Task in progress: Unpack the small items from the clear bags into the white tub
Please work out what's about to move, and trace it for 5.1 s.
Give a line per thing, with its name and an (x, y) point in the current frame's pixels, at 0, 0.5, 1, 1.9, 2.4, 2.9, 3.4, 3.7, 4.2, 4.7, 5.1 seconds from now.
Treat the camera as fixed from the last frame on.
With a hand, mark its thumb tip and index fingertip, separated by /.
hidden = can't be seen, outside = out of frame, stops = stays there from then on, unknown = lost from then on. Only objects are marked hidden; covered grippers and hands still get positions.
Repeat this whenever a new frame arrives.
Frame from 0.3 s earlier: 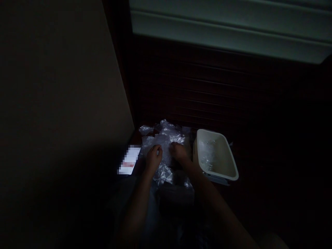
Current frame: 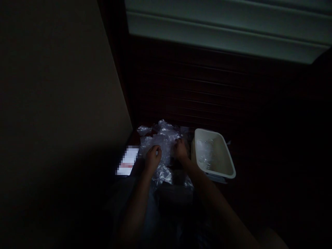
clear plastic zip bag: (167, 145) (166, 146) (169, 145) (172, 155) (175, 162) (179, 162) (179, 159) (178, 157) (183, 161) (180, 158) (180, 158)
left hand: (159, 149)/(162, 148) (160, 150)/(162, 148) (164, 149)/(164, 146) (156, 156)/(157, 156) (170, 150)/(167, 139) (169, 147)/(168, 149) (166, 150)/(169, 145) (159, 150)/(161, 147) (175, 148)/(173, 145) (170, 142)/(173, 144) (166, 144)/(168, 146)
right hand: (177, 145)/(176, 140) (180, 146)/(177, 147) (175, 138)/(172, 139) (187, 143)/(184, 144) (186, 149)/(183, 150) (187, 146)/(185, 139) (185, 144)/(182, 144) (192, 140)/(189, 142) (185, 147)/(184, 149) (188, 145)/(187, 137) (189, 144)/(187, 146)

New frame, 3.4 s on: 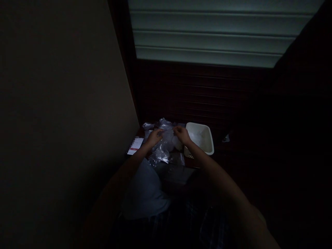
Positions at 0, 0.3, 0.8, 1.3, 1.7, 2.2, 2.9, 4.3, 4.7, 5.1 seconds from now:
clear plastic zip bag: (168, 138) (168, 137) (171, 138) (168, 136) (168, 136) (172, 134) (171, 133) (170, 133) (171, 132) (172, 132)
left hand: (162, 135)/(164, 132) (157, 137)/(159, 134) (168, 134)/(167, 132) (163, 128)/(167, 131) (162, 131)/(163, 132) (164, 130)/(164, 133) (162, 130)/(161, 134) (158, 133)/(159, 135) (164, 136)/(162, 135) (167, 135)/(165, 134)
right hand: (174, 129)/(172, 130) (179, 127)/(177, 128) (172, 129)/(173, 132) (176, 129)/(176, 125) (176, 129)/(176, 131) (179, 125)/(179, 127) stops

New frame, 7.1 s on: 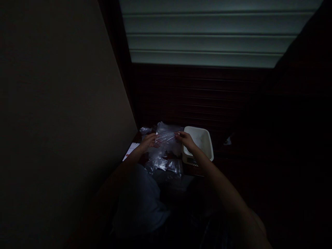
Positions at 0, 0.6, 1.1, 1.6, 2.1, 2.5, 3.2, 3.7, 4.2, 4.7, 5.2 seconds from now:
right hand: (176, 136)/(175, 134) (177, 136)/(175, 133) (179, 136)/(176, 136) (181, 130)/(177, 136) (177, 137)/(176, 134) (176, 138)/(178, 130) (176, 138)/(177, 136) (175, 140)/(175, 138) (176, 139)/(176, 136) (179, 138)/(177, 137) (182, 135)/(178, 137)

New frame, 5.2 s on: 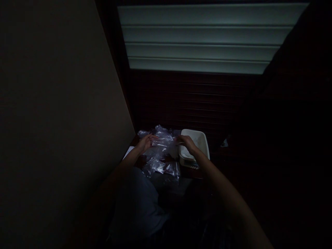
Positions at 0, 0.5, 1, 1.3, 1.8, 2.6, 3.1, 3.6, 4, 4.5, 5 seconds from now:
clear plastic zip bag: (164, 141) (168, 141) (167, 143) (167, 142) (165, 146) stops
left hand: (154, 136)/(157, 138) (159, 143)/(158, 137) (164, 148)/(165, 142) (164, 145)/(163, 145) (164, 145)/(164, 145) (163, 144)/(165, 144) (163, 144)/(163, 138) (164, 147)/(163, 143) (162, 148)/(161, 148) (161, 144)/(162, 145) (162, 144)/(162, 144)
right hand: (179, 138)/(175, 140) (175, 141)/(176, 135) (173, 143)/(169, 138) (173, 142)/(172, 134) (166, 147)/(164, 141) (165, 149)/(165, 141) (167, 147)/(167, 146) (169, 145)/(169, 143) (169, 147)/(169, 143) (169, 143)/(170, 145) (170, 144)/(172, 147)

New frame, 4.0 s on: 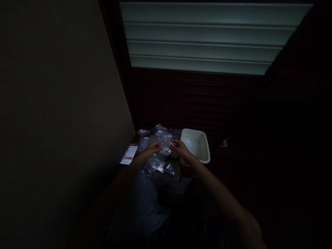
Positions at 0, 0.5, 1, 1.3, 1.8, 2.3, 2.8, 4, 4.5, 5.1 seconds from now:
clear plastic zip bag: (165, 146) (166, 148) (166, 147) (168, 146) (190, 136) (190, 143) stops
left hand: (163, 147)/(162, 147) (161, 144)/(162, 144) (162, 143)/(162, 144) (162, 141)/(164, 143) (161, 142)/(163, 144) (160, 143)/(162, 146) (160, 142)/(162, 145) (156, 142)/(157, 142) stops
right hand: (169, 146)/(170, 143) (170, 142)/(170, 144) (171, 144)/(172, 146) (175, 141)/(175, 144) (196, 131)/(195, 130) (186, 146)/(186, 146) (187, 148)/(186, 143) (160, 144)/(157, 138) (165, 146)/(166, 142) (168, 142)/(167, 142)

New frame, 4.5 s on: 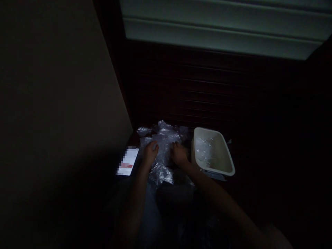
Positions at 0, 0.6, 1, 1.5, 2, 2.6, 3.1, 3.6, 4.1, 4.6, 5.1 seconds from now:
clear plastic zip bag: (165, 145) (166, 145) (168, 140) (165, 139) (165, 140) (168, 140) (168, 140) (171, 137) (167, 135) (168, 138) (169, 143)
left hand: (157, 145)/(158, 142) (159, 146)/(160, 143) (164, 147)/(162, 143) (166, 146)/(158, 137) (156, 143)/(155, 140) (157, 140)/(158, 141) unknown
right hand: (173, 149)/(173, 143) (176, 144)/(174, 144) (175, 132)/(173, 133) (169, 133)/(170, 139) (172, 133)/(173, 139) (177, 129)/(176, 135) (174, 134)/(175, 135) (181, 128)/(181, 129) (179, 130)/(179, 129) (171, 138)/(174, 127) (171, 140)/(170, 140)

